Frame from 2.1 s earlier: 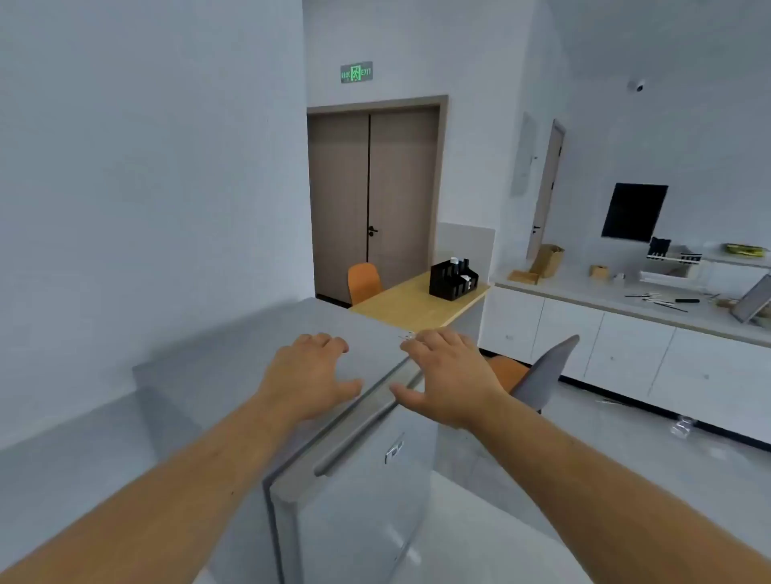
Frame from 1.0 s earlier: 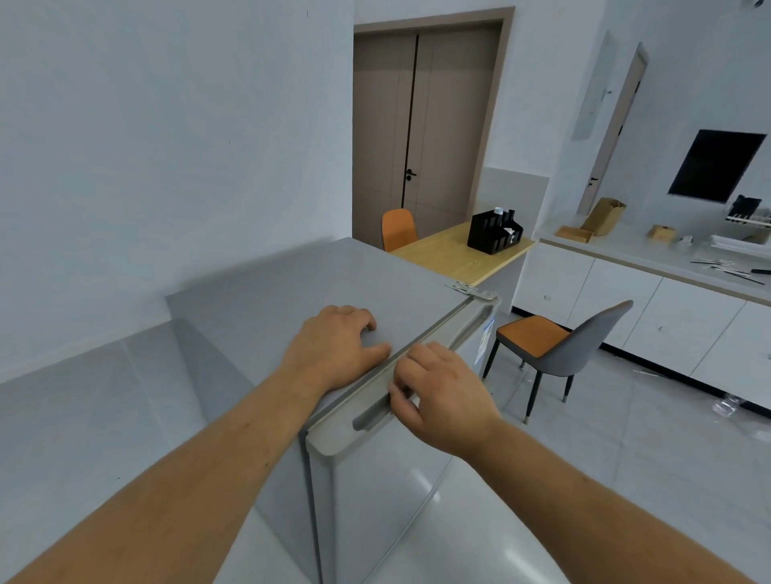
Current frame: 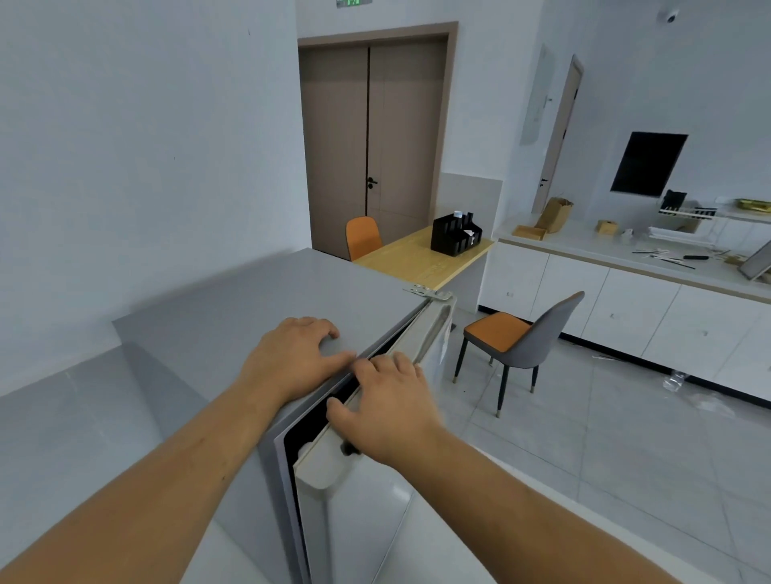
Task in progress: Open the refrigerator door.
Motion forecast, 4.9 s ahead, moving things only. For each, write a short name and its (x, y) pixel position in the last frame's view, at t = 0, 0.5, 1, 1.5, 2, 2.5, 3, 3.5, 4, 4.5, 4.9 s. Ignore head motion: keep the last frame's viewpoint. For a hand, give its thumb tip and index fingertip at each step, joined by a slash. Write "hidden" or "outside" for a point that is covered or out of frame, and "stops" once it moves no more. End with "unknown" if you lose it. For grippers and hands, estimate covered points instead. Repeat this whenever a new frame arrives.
gray mini refrigerator door: (376, 482) (405, 486) (439, 482) (469, 477) (499, 469) (512, 460) (524, 450) (534, 433) (537, 422) (533, 399) (533, 399)
left hand: (353, 349)/(337, 335) (353, 352)/(337, 335) (357, 354)/(352, 337) (358, 360)/(356, 338) (358, 361)/(355, 340) (358, 360)/(354, 339) (357, 358)/(353, 339) (355, 359)/(354, 340) (355, 357)/(354, 341) (387, 391)/(378, 364) (412, 462)/(397, 440)
right hand: (332, 395)/(352, 372) (373, 405)/(392, 416) (440, 420)/(456, 354) (497, 415)/(499, 387) (540, 409)/(555, 392) (564, 399)/(576, 382) (586, 389)/(596, 372) (600, 371)/(608, 352) (604, 368)/(613, 347) (575, 391)/(579, 357) (473, 446)/(470, 422)

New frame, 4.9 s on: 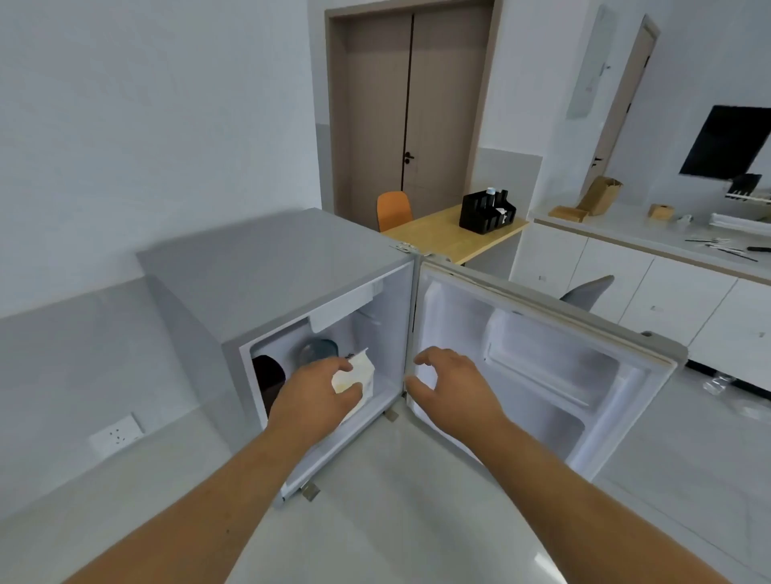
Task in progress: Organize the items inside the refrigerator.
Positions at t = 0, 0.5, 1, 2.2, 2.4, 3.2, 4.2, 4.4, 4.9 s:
white bread bag with yellow label: (354, 380) (354, 380) (332, 390) (341, 377) (344, 378) (360, 360) (359, 351) stops
left hand: (358, 385)/(350, 368) (336, 393)/(315, 387) (324, 388)/(305, 381) (335, 400)/(319, 380) (335, 401)/(324, 382) (368, 383)/(357, 378) (335, 392)/(338, 383) (310, 369)/(306, 365) (319, 359)/(313, 352)
right hand: (408, 375)/(415, 358) (348, 366)/(355, 378) (321, 364)/(331, 345) (330, 373)/(350, 367) (344, 379)/(354, 363) (371, 362)/(371, 352) (366, 343)/(367, 329) (342, 336)/(339, 324) (345, 344)/(337, 335)

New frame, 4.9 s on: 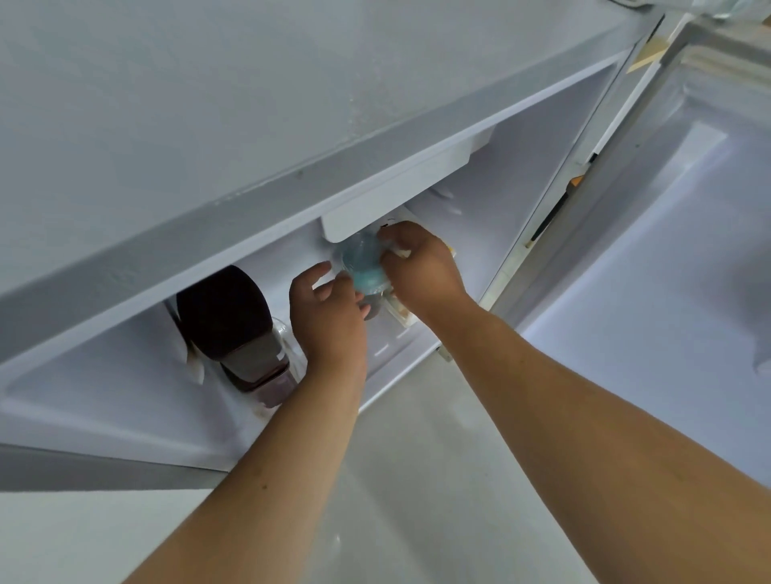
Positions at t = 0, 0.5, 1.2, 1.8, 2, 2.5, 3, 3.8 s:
clear plastic cup: (363, 261) (375, 335) (374, 343) (365, 342) (364, 342) (381, 316) (369, 326) (376, 331)
clear plastic cup: (286, 337) (286, 337) (286, 337) (286, 337) (286, 337) (349, 331) (355, 343) hidden
left hand: (343, 278)/(332, 265) (358, 349)/(348, 342) (368, 361)/(340, 342) (350, 356)/(318, 328) (349, 363)/(323, 328) (358, 349)/(350, 321) (358, 356)/(361, 334) (231, 336)/(289, 338)
right hand: (393, 252)/(379, 231) (393, 325)/(399, 313) (395, 340)/(400, 316) (375, 340)/(359, 324) (380, 334)/(366, 317) (360, 334)/(384, 287) (355, 345)/(373, 292) (241, 290)/(268, 303)

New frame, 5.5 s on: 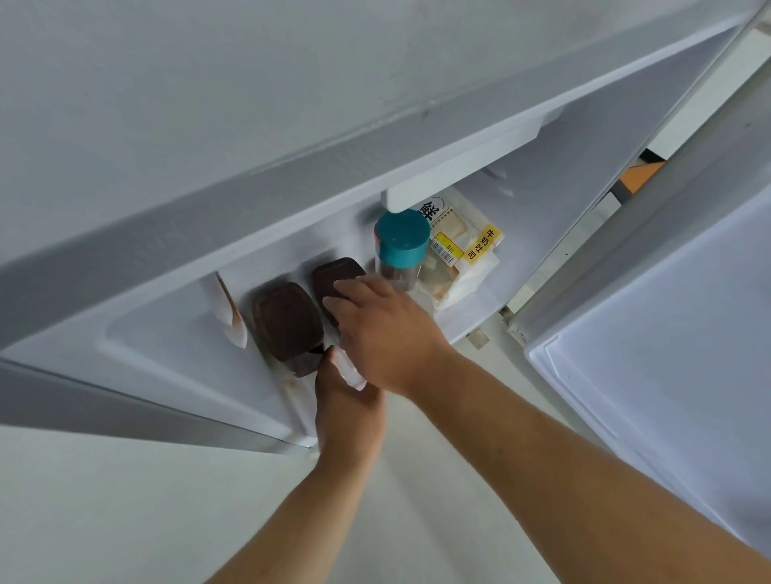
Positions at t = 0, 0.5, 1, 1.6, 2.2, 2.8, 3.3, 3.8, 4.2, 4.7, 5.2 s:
clear plastic cup: (420, 301) (420, 301) (420, 301) (420, 301) (420, 301) (423, 320) (497, 327) (514, 355) (516, 365) (575, 422) outside
clear plastic cup: hidden hidden hidden hidden hidden (406, 347) (434, 328) (430, 327) (433, 332) (475, 398) (548, 580)
dark brown lidded container: (342, 289) (357, 279) (357, 274) (364, 291) stops
dark brown lidded container: (289, 325) (289, 325) (289, 325) (292, 319) (309, 309) (314, 318) stops
right hand: (348, 331)/(332, 301) (357, 320)/(342, 286) (345, 324)/(329, 286) (295, 360)/(266, 315) (337, 327)/(329, 284) (407, 331)/(421, 284) (474, 340)/(504, 292) (488, 369)/(517, 320) (493, 375)/(524, 329) (546, 434)/(576, 377) outside/(679, 553)

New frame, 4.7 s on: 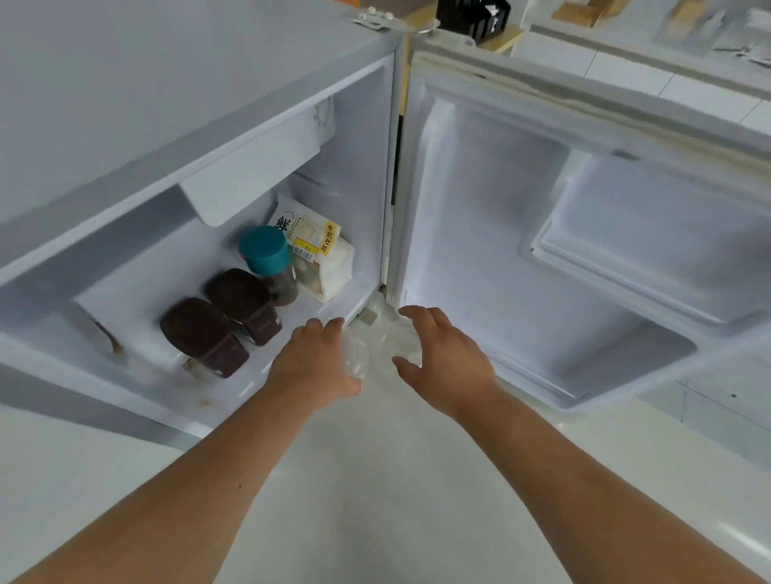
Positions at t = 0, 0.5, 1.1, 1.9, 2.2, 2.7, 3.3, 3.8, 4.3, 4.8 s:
clear plastic cup: (398, 337) (479, 453) (431, 544) (193, 539) (152, 532) (132, 529) (133, 529) (131, 552) hidden hidden
clear plastic cup: (351, 354) (405, 448) (346, 526) (158, 531) (125, 525) (117, 525) (122, 526) (112, 529) hidden hidden
left hand: (363, 382)/(337, 318) (424, 489)/(382, 409) outside/(343, 473) (164, 580)/(156, 491) (127, 567)/(125, 483) (107, 566)/(119, 489) (112, 568)/(128, 484) (115, 539)/(117, 485) (214, 530)/(214, 473) (324, 410)/(308, 292)
right hand: (396, 358)/(405, 310) (466, 459)/(466, 392) (424, 541)/(421, 463) (202, 547)/(206, 477) (167, 541)/(169, 479) (143, 542)/(145, 487) (139, 551)/(140, 498) (150, 552)/(175, 485) (258, 510)/(289, 433) (370, 418)/(407, 304)

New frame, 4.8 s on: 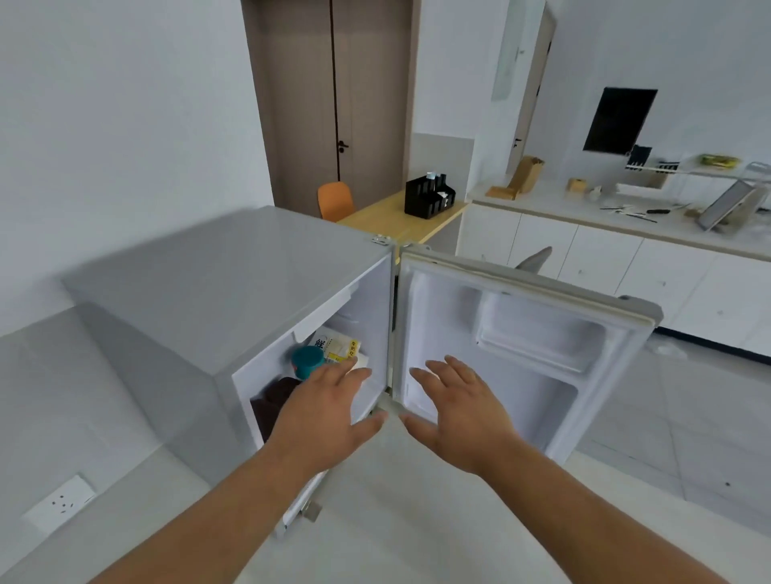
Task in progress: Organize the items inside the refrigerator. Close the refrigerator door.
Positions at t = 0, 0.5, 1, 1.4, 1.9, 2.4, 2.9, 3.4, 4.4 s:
gray mini refrigerator door: (506, 355) (506, 355) (492, 372) (491, 384) (468, 404) (436, 414) (377, 413) (357, 418) (344, 415)
left hand: (384, 409)/(367, 363) (382, 285)/(359, 246) (334, 289)/(321, 274) (326, 287)/(321, 275) (325, 282)/(319, 276) (324, 281)/(318, 276) stops
right hand: (405, 410)/(414, 365) (453, 293)/(464, 249) (502, 290)/(516, 260) (522, 291)/(514, 278) (480, 307)/(482, 316) (426, 321)/(422, 331) (364, 330)/(365, 330) (330, 325)/(334, 313) (303, 315)/(319, 310)

